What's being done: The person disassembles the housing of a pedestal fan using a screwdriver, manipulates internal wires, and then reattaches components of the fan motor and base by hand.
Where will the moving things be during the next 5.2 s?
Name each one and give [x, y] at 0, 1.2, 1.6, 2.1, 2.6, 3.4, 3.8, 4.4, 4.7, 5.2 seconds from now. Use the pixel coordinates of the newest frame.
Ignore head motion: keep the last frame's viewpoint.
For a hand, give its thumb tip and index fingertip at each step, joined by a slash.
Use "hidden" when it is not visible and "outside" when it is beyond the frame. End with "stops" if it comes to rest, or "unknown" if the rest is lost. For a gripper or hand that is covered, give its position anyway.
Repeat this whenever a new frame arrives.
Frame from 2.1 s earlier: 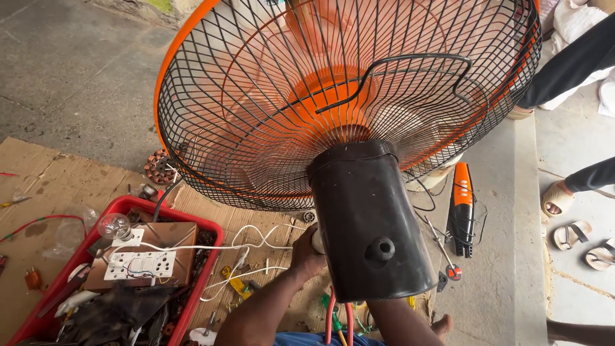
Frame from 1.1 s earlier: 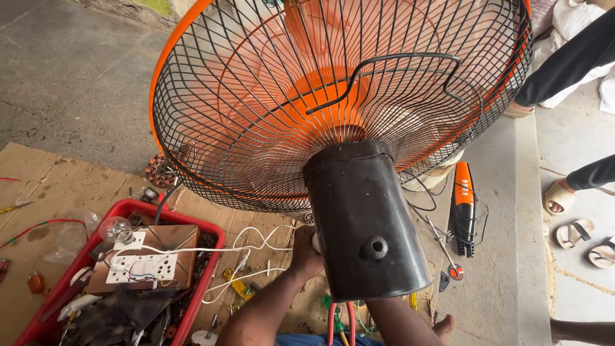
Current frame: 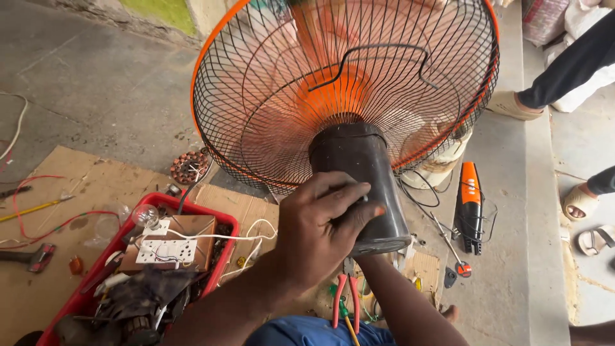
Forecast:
left hand: [377, 209]/[366, 185] [340, 212]/[331, 190] [300, 324]/[293, 317] [297, 330]/[288, 322] [299, 331]/[289, 325] [298, 331]/[288, 324] [298, 329]/[289, 324] stops
right hand: [361, 194]/[343, 183] [341, 192]/[336, 174] [340, 193]/[340, 176] [337, 194]/[338, 175] [333, 194]/[336, 176] [329, 196]/[333, 177] [327, 199]/[331, 180] [330, 201]/[336, 183] [330, 201]/[337, 183] [330, 206]/[339, 197]

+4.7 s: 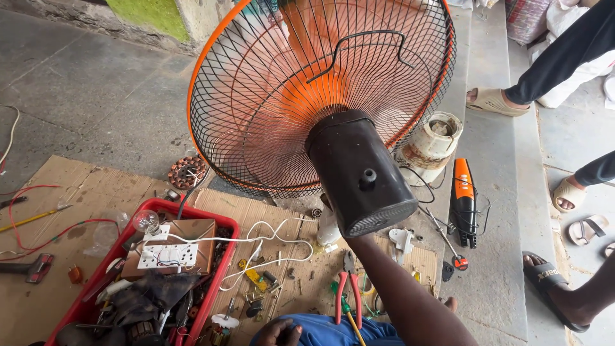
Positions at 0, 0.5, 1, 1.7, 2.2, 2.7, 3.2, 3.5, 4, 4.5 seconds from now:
orange and black pedestal fan: [338, 126] [335, 130] [333, 129] [331, 136] [330, 137] [332, 137] [333, 138] [333, 139] [331, 138] [338, 133]
left hand: [299, 322]/[289, 319] [300, 320]/[291, 317] [300, 317]/[290, 314] [301, 318]/[291, 312] [301, 317]/[290, 312] [302, 315]/[291, 312] [304, 315]/[293, 313] [304, 315]/[293, 314] [308, 316]/[300, 309] [403, 215]/[375, 176]
right hand: [321, 191]/[327, 174] [322, 198]/[331, 190] [323, 195]/[341, 184] [325, 195]/[342, 182] [324, 194]/[343, 180] [325, 194]/[344, 183] [325, 195]/[345, 183] [325, 195]/[345, 184] [324, 196]/[343, 187] [397, 216]/[385, 189]

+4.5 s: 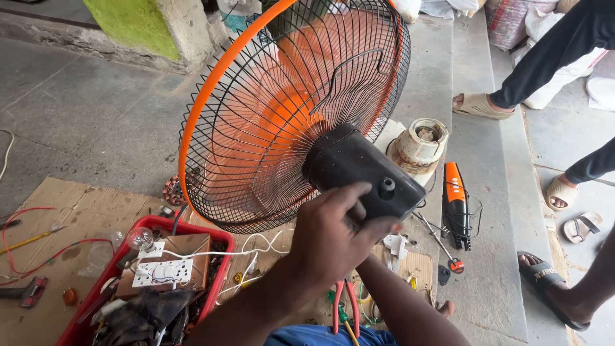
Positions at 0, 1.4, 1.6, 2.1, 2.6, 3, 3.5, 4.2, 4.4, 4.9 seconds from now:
orange and black pedestal fan: [330, 147] [315, 153] [323, 152] [311, 166] [328, 158] [320, 150] [333, 146] [341, 126] [331, 113] [285, 166]
white power cord with plug: [258, 251] [258, 251] [258, 251] [243, 266] [242, 265] [247, 279] [275, 296] [282, 293] [295, 289] [295, 307]
left hand: [393, 227]/[366, 189] [277, 278]/[272, 261] [182, 323]/[180, 320] [134, 294]/[121, 295] [123, 279]/[118, 279] [226, 339]/[225, 324] outside outside outside outside
right hand: [389, 227]/[375, 201] [336, 201]/[327, 200] [316, 215]/[322, 202] [313, 214]/[316, 210] [317, 217]/[322, 199] [300, 219]/[304, 187] [311, 219]/[314, 190] [344, 195]/[341, 168] [349, 174]/[349, 156] [306, 202]/[308, 192]

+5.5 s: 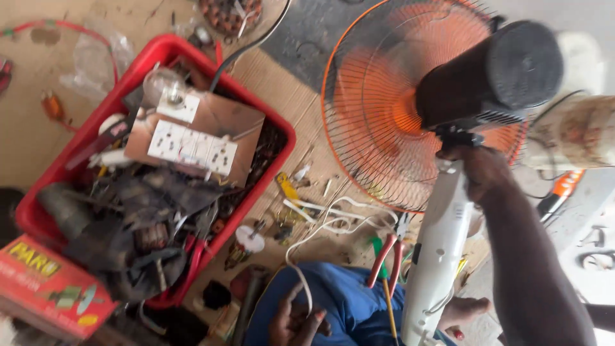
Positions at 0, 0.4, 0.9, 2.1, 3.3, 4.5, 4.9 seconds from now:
orange and black pedestal fan: [437, 108] [461, 125] [472, 142] stops
white power cord with plug: [327, 219] [333, 223] [353, 235] outside outside outside outside
left hand: [317, 312]/[303, 284] [318, 317]/[316, 291] outside [385, 295]/[385, 280] outside outside outside
right hand: [449, 154]/[449, 148] [477, 172]/[473, 157] [368, 305]/[364, 279] outside outside outside outside

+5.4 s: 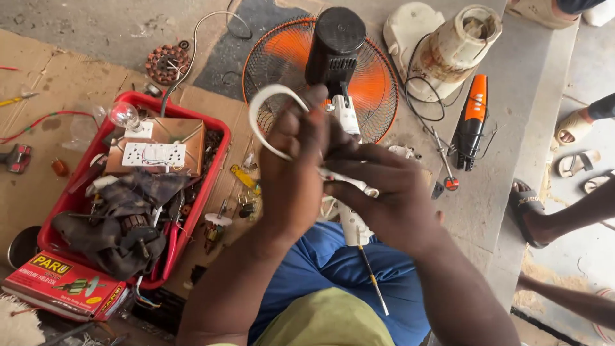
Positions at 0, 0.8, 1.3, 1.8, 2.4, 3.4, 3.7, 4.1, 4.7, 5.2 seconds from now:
white power cord with plug: [288, 154] [329, 196] [324, 207] [298, 223] [325, 255] [434, 189] [476, 182] [374, 162] [452, 161] [300, 168]
left hand: [307, 117]/[323, 95] [346, 188]/[344, 183] [326, 177]/[324, 175] [233, 164]/[228, 146] [287, 300]/[324, 273] [440, 220]/[428, 159] [461, 185]/[470, 164] [352, 171]/[349, 131] [477, 189]/[483, 193] [329, 77]/[362, 110]
right hand: [351, 187]/[348, 164] [371, 207]/[367, 192] [400, 195]/[400, 186] [401, 331]/[390, 329] [363, 214]/[363, 203] [550, 194]/[556, 148] [520, 216]/[512, 170] [482, 210]/[478, 190] [537, 158]/[535, 127] [385, 245]/[375, 225]

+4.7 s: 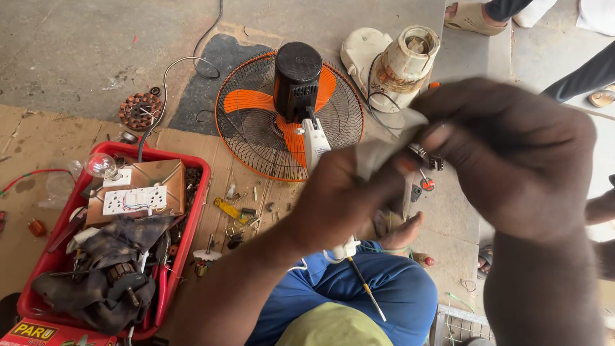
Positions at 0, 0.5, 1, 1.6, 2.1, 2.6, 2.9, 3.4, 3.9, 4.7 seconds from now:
white power cord with plug: [384, 154] [263, 181] [357, 199] [366, 190] [392, 181] [367, 179] [373, 172] [364, 175] [272, 171] [351, 191]
left hand: [405, 173]/[417, 177] [259, 95]/[295, 119] [382, 244]/[386, 178] [357, 182]/[373, 180] [397, 201]/[395, 199] [423, 213]/[413, 220] [395, 185]/[401, 176] [387, 176]/[395, 168] [325, 155]/[337, 169] [377, 202]/[373, 203]
right hand: [444, 141]/[439, 116] [359, 246]/[347, 230] [390, 196]/[380, 175] [396, 242]/[381, 169] [415, 190]/[412, 164] [423, 157]/[416, 129] [386, 209]/[400, 129] [398, 211]/[401, 119] [375, 217]/[357, 205] [407, 167]/[391, 158]

